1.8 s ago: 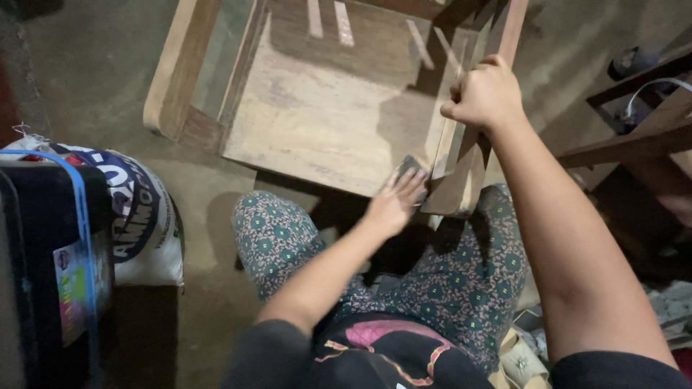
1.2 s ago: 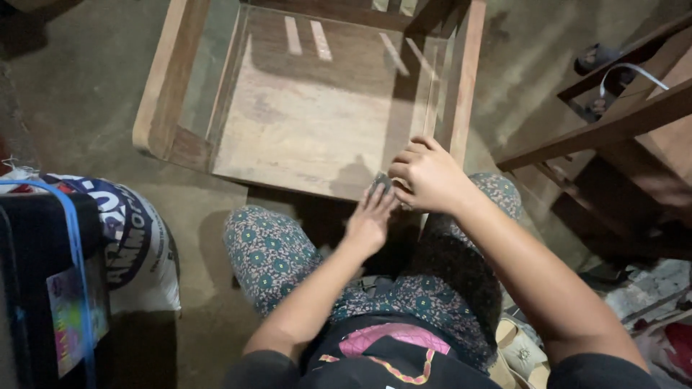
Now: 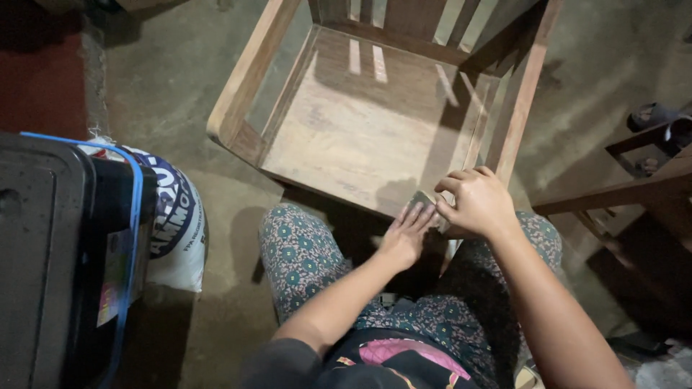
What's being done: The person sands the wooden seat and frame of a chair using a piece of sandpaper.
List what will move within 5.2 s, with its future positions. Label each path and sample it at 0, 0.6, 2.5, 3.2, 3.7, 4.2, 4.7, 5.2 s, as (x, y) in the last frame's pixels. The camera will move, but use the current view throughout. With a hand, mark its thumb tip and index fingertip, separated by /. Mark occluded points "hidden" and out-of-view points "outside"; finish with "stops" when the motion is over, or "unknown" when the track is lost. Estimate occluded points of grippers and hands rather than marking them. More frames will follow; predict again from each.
folded piece of sandpaper: (422, 205) (422, 206) (385, 193) (328, 163) (382, 192) (374, 160) (328, 140) (293, 126)
wooden armchair with slatted back: (378, 113) (381, 113) (370, 132) (380, 128) stops
left hand: (422, 221)/(423, 208) (421, 226)/(430, 207) (374, 214)/(391, 205) (337, 186)/(340, 166) (380, 211)/(384, 194) (382, 184)/(376, 169) (345, 160)/(331, 144) (318, 146)/(307, 127)
right hand: (437, 200)/(444, 197) (437, 199)/(444, 197) (437, 205)/(437, 201) (415, 223)/(408, 193) (412, 232)/(429, 184) (403, 232)/(416, 176) (404, 232)/(419, 176) (399, 229)/(420, 176)

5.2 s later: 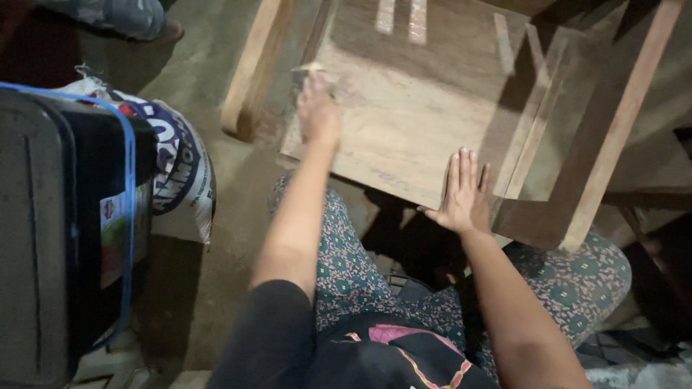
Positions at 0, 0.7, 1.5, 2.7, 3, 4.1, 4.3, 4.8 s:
folded piece of sandpaper: (310, 78) (404, 91) (425, 91) (320, 133) (418, 171) (411, 165) (378, 140) (406, 157)
left hand: (339, 105)/(327, 80) (404, 122)/(402, 100) (423, 123)/(425, 111) (344, 155)/(338, 133) (418, 193)/(418, 168) (409, 188)/(410, 164) (375, 163)/(371, 147) (400, 180)/(403, 160)

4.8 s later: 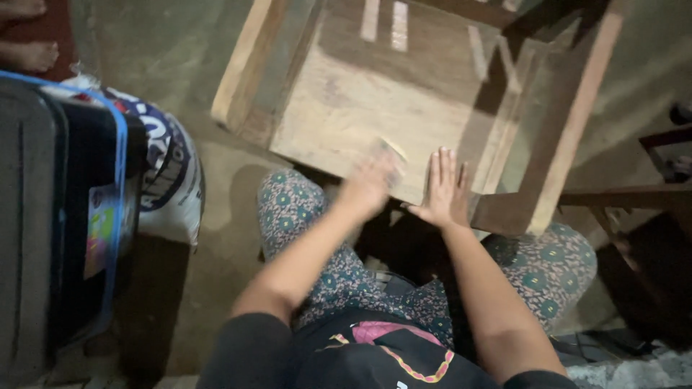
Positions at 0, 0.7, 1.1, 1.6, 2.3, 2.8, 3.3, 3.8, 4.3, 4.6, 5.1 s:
folded piece of sandpaper: (388, 155) (306, 108) (377, 164) (395, 179) (328, 130) (367, 147) (400, 172) (402, 178) (374, 168) (383, 172) (382, 187)
left hand: (382, 176)/(386, 157) (317, 126)/(317, 116) (373, 183)/(374, 161) (391, 199)/(397, 175) (343, 155)/(338, 141) (371, 171)/(369, 150) (391, 197)/(400, 173) (398, 196)/(404, 175) (374, 191)/(376, 171) (383, 174)/(380, 183) (388, 169)/(379, 168)
right hand: (409, 211)/(434, 153) (408, 213)/(432, 155) (408, 211)/(431, 152) (416, 198)/(430, 158) (438, 177)/(451, 160) (440, 176)/(451, 159) (439, 174)/(451, 158) (439, 177)/(450, 160) (435, 175)/(450, 158) (401, 173)/(411, 155) (380, 189)/(390, 177)

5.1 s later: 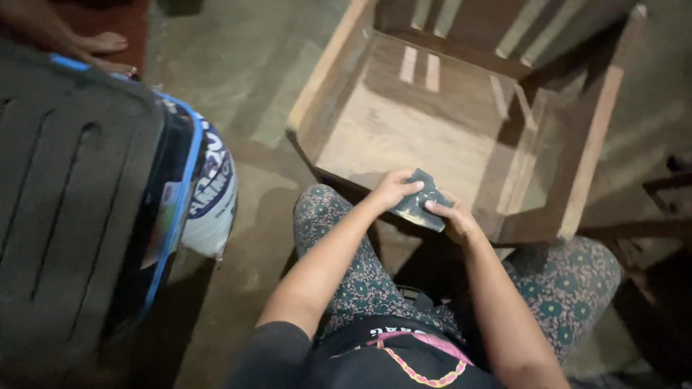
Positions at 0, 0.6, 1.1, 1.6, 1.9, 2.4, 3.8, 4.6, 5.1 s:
folded piece of sandpaper: (422, 201) (475, 204) (499, 144) (496, 161) (409, 185) (412, 192) (467, 177) (421, 172) (419, 184)
left hand: (429, 184)/(421, 183) (386, 158)/(379, 139) (390, 159)/(382, 140) (388, 158)/(384, 143) (380, 157)/(381, 144) stops
right hand: (420, 202)/(427, 194) (467, 213)/(480, 195) (493, 150)/(505, 139) (484, 171)/(494, 159) (413, 195)/(414, 175) (415, 204)/(416, 184) (456, 191)/(463, 172) (427, 190)/(430, 168) (418, 197)/(423, 178)

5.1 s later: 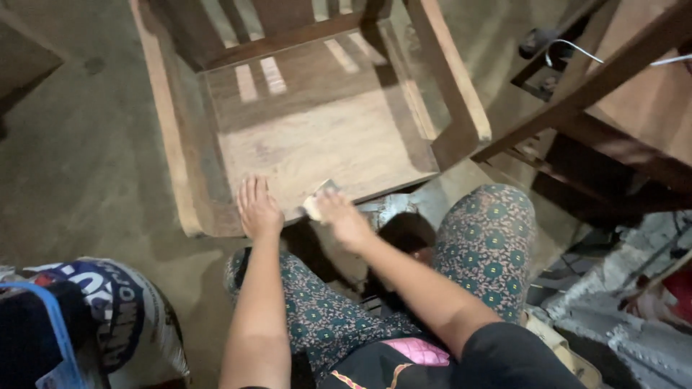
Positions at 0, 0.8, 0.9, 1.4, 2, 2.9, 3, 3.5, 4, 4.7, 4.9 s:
folded piece of sandpaper: (321, 199) (410, 134) (373, 139) (403, 133) (385, 153) (380, 149) (403, 124) (375, 128) (327, 157) (391, 131) (356, 143)
right hand: (327, 212)/(322, 190) (393, 147)/(398, 129) (362, 149)/(365, 138) (384, 146)/(396, 127) (376, 165)/(382, 142) (369, 169)/(367, 152) (389, 140)/(390, 133) (367, 151)/(364, 134) (335, 173)/(327, 155) (381, 150)/(382, 129) (358, 158)/(356, 136)

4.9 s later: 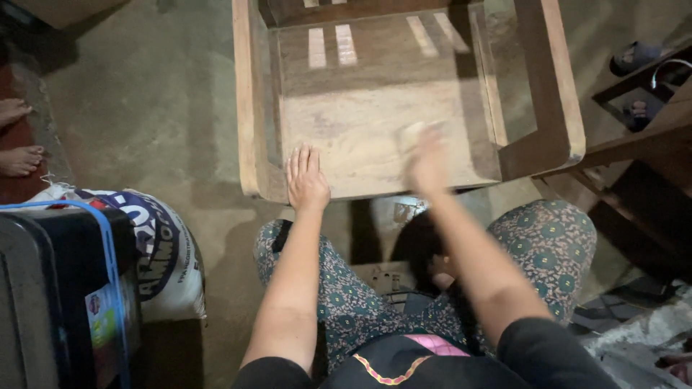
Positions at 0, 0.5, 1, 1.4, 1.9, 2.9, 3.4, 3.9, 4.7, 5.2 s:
folded piece of sandpaper: (421, 135) (465, 131) (431, 143) (424, 154) (400, 180) (332, 139) (405, 118) (462, 114) (367, 155) (409, 123)
wooden armchair with slatted back: (382, 103) (382, 103) (375, 101) (375, 111) (396, 124) (399, 118) (394, 119) (393, 126) (395, 123) (397, 121)
left hand: (318, 169)/(315, 148) (319, 169)/(315, 148) (302, 161)/(292, 144) (308, 170)/(306, 166) (340, 188)/(334, 175) (355, 199)/(355, 195) stops
right hand: (419, 151)/(422, 127) (446, 147)/(453, 129) (418, 159)/(427, 138) (414, 168)/(423, 147) (402, 199)/(401, 179) (345, 155)/(338, 138) (400, 136)/(396, 118) (444, 134)/(453, 112) (372, 175)/(367, 151) (404, 139)/(407, 119)

